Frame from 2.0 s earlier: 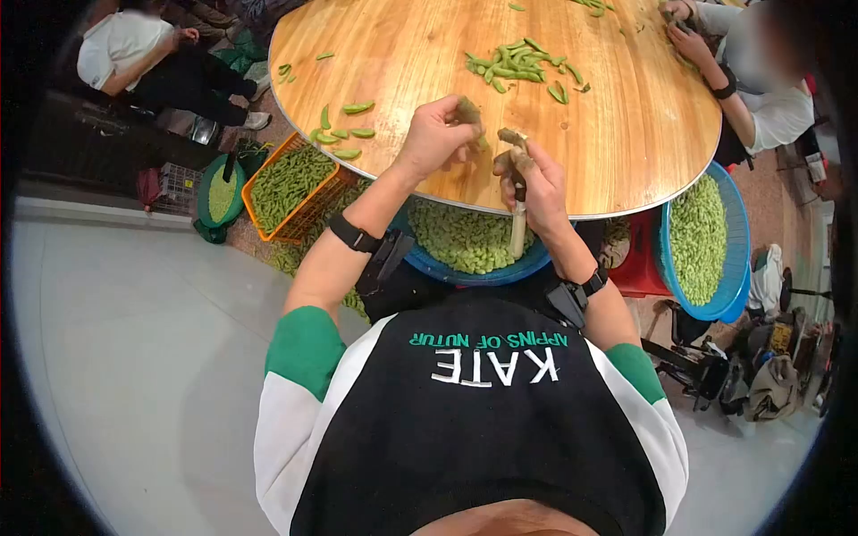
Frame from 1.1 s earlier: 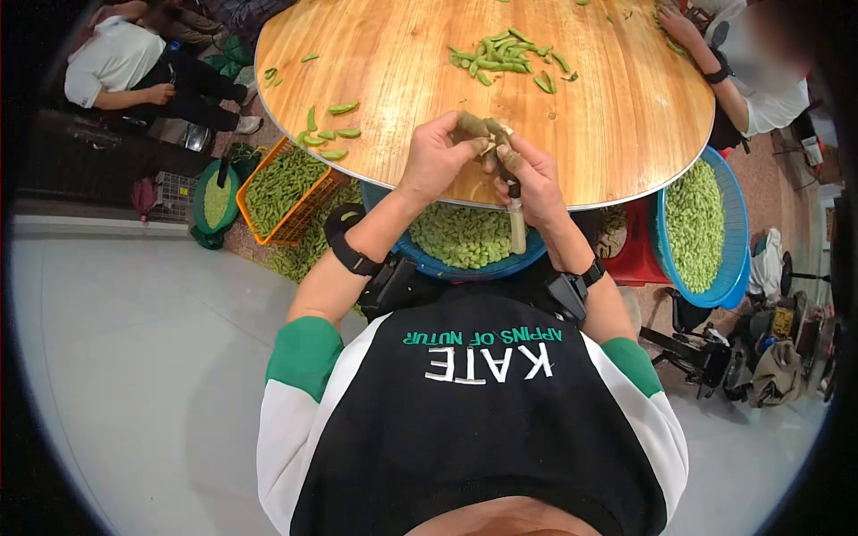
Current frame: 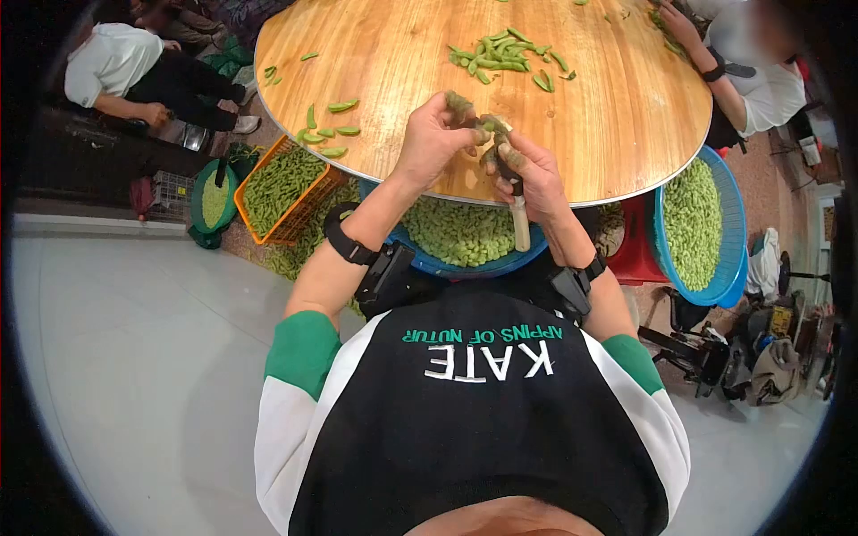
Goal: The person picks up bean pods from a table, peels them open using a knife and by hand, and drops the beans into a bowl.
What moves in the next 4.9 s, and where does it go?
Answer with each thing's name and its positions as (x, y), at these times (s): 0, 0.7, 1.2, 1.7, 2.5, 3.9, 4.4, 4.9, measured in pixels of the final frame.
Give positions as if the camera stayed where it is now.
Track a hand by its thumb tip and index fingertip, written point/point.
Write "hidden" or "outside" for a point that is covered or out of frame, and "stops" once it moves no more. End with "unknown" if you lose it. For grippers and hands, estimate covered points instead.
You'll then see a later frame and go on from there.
left hand: (483, 133)/(472, 113) (485, 133)/(483, 121) (483, 129)/(485, 125) (485, 130)/(490, 128) (392, 101)/(404, 94) (490, 137)/(484, 125) (483, 131)/(481, 127) (482, 136)/(478, 128)
right hand: (507, 147)/(487, 135) (510, 148)/(491, 136) (518, 140)/(501, 128) (512, 141)/(500, 138) (487, 188)/(474, 168) (506, 147)/(490, 129) (511, 147)/(494, 139) (509, 151)/(494, 147)

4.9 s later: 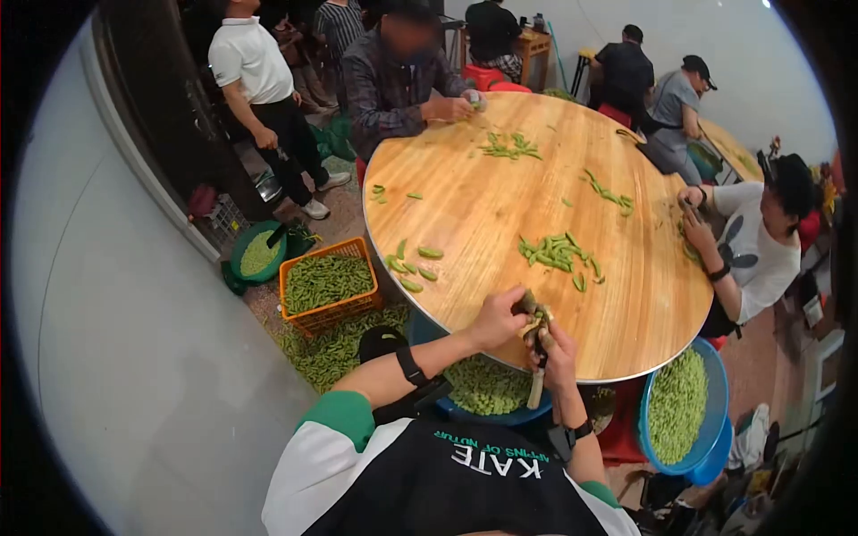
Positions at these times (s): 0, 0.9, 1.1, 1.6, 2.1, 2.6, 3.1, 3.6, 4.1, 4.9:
small knife with pale handle: (539, 370) (534, 370) (535, 371) (537, 372) (535, 374) (536, 374) (533, 371) (527, 383) (538, 373) (545, 362)
green bean pod: (538, 318) (535, 320) (533, 321) (535, 320) (535, 327) (534, 330) (531, 329) (501, 328) hidden hidden
left hand: (529, 315)/(528, 309) (525, 319)/(524, 312) (523, 319)/(523, 312) (528, 322)/(526, 314) (524, 327)/(525, 317) (521, 332)/(523, 323) (521, 330)/(530, 316) (494, 340)/(501, 331) (512, 265)/(515, 257) (540, 287)/(539, 286)
right hand: (544, 331)/(534, 325) (541, 331)/(531, 324) (540, 332)/(530, 327) (543, 331)/(532, 324) (544, 328)/(536, 326) (540, 329)/(535, 332) (532, 330)/(531, 327) (514, 351)/(514, 348) (514, 370)/(520, 367) (563, 320)/(556, 309)

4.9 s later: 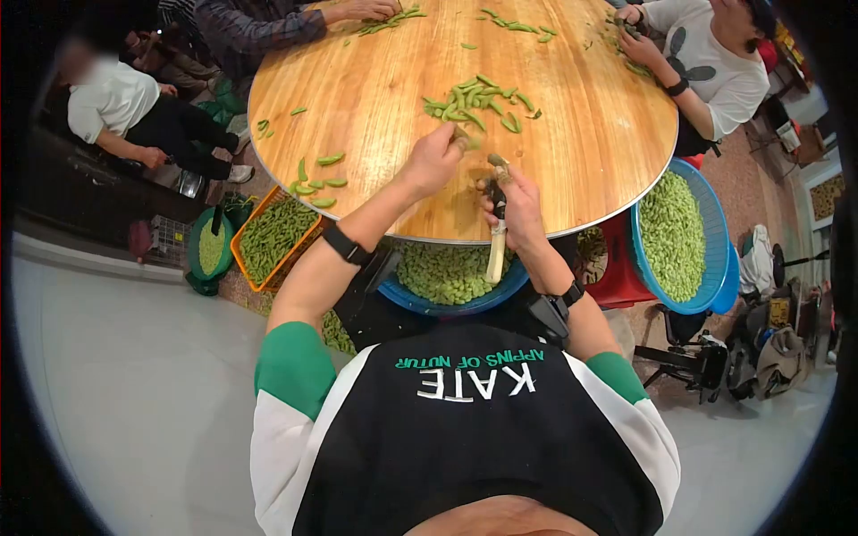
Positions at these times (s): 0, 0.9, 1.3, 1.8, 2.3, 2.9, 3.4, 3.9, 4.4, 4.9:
small knife with pale handle: (499, 228) (492, 241) (493, 244) (488, 244) (495, 246) (478, 254) (484, 217) (468, 210) (466, 215) (468, 224)
green bean pod: (465, 138) (463, 177) (464, 174) (460, 179) (464, 184) (447, 188) (460, 197) (453, 211) (441, 211) (445, 223)
left hand: (460, 145)/(460, 143) (451, 180)/(457, 188) (451, 181)/(457, 186) (447, 183)/(456, 185) (447, 180)/(457, 190) (438, 201)/(439, 204) (451, 216)/(445, 213) (449, 229)/(446, 223) (435, 223)/(441, 228) (448, 228)/(453, 231)
right hand: (501, 172)/(488, 163) (481, 184)/(462, 175) (484, 185)/(463, 182) (480, 183)/(467, 187) (482, 183)/(465, 190) (462, 195)/(454, 202) (465, 205)/(468, 185) (462, 215)/(468, 202) (454, 213)/(457, 199) (456, 227)/(461, 214)

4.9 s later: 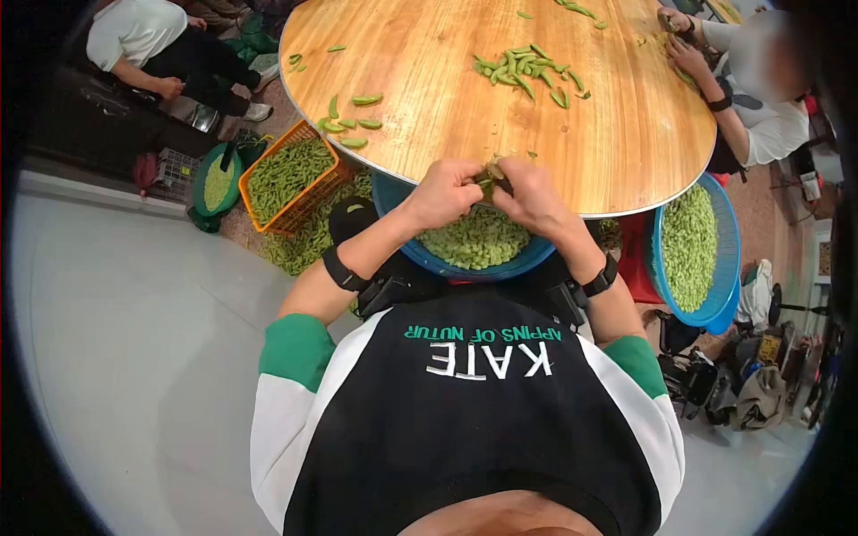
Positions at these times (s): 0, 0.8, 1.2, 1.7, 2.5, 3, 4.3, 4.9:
small knife with pale handle: (508, 188) (532, 177) (562, 207) (529, 207) (515, 227) (522, 230) (540, 201) (544, 210)
green bean pod: (484, 182) (440, 151) (439, 149) (485, 169) (487, 164) (494, 171) hidden hidden
left hand: (488, 188)/(491, 192) (440, 158)/(451, 156) (432, 162)/(445, 151) (478, 170)/(485, 174) (479, 167)/(485, 173) (483, 160)/(492, 164) (535, 92)/(521, 87) (519, 147)/(522, 144)
right hand: (495, 189)/(502, 176) (520, 172)/(520, 155) (533, 163)/(528, 151) (494, 173)/(499, 176) (499, 178)/(484, 174) (507, 179)/(491, 171) (543, 152)/(532, 138) (548, 150)/(535, 142)

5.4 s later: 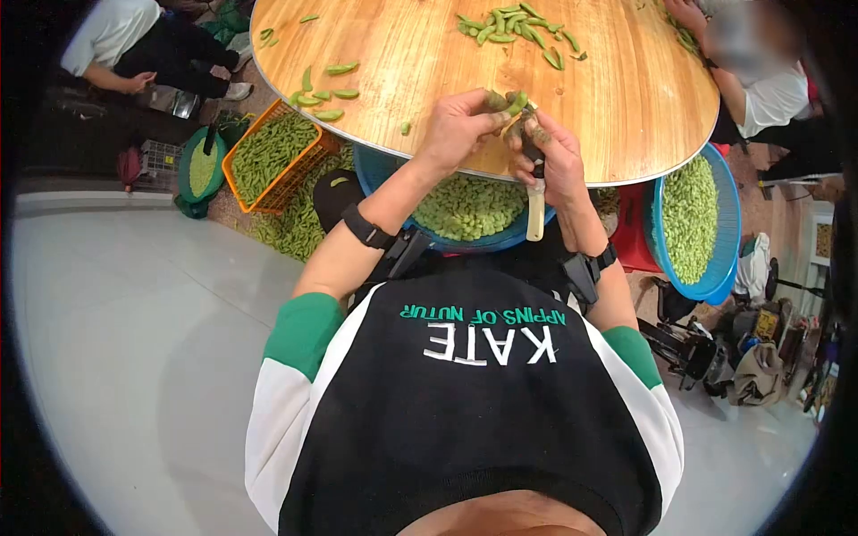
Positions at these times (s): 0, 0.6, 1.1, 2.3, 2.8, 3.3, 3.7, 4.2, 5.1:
small knife with pale handle: (538, 185) (532, 186) (538, 180) (534, 183) (540, 168) (546, 159) (542, 143) (539, 210) (548, 153)
green bean pod: (516, 106) (506, 109) (512, 103) (503, 103) (505, 106) (498, 119) (496, 118) (499, 198) hidden
left hand: (504, 117)/(509, 113) (489, 108)/(491, 112) (418, 142)/(424, 131) (491, 105)/(495, 112) (493, 111)/(499, 115) (491, 121)/(491, 127) (491, 125)/(500, 120) (481, 196)/(500, 185) (465, 47)/(470, 39)
right hand: (533, 125)/(517, 117) (526, 121)/(501, 103) (540, 114)/(517, 94) (521, 120)/(509, 113) (512, 115)/(518, 91) (512, 114)/(523, 103) (517, 113)/(524, 105) (508, 166)/(504, 164) (552, 97)/(539, 89)

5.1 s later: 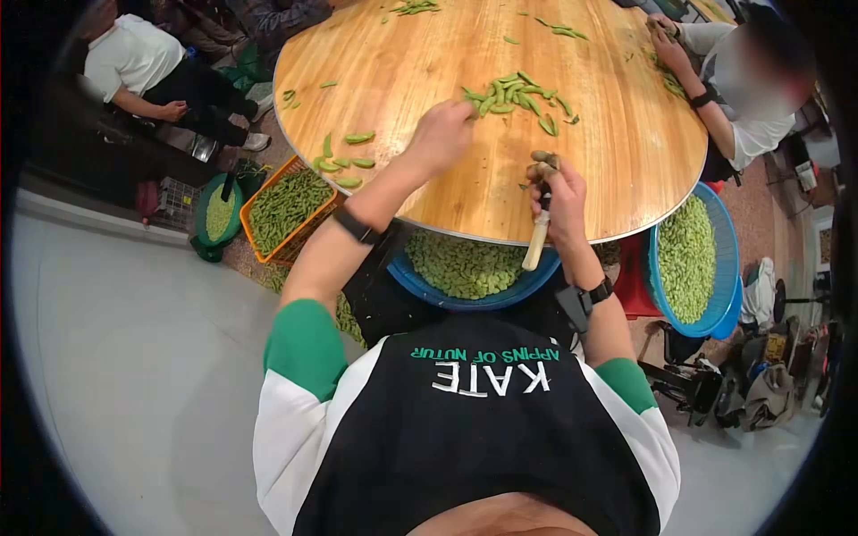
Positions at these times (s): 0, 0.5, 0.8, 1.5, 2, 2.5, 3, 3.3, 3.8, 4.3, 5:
small knife with pale handle: (543, 217) (537, 222) (536, 226) (527, 234) (527, 236) (528, 235) (527, 240) (527, 241) (522, 235) (511, 243) (494, 254)
left hand: (468, 122)/(472, 114) (499, 125)/(495, 115) (498, 135)/(498, 121) (496, 183)/(498, 175) (494, 181)/(499, 180) (493, 183)/(494, 188) (493, 183)/(492, 181) (481, 186)/(479, 182) (482, 180)/(489, 180) (480, 188)/(486, 181) (372, 142)/(368, 131)
right hand: (545, 166)/(534, 158) (533, 172)/(524, 162) (530, 176)/(524, 167) (518, 180)/(506, 162) (515, 183)/(500, 175) (517, 183)/(504, 178) (520, 182)/(502, 169) (515, 185)/(497, 173) (500, 184)/(495, 175) (495, 188)/(495, 167) (485, 255)/(479, 240)

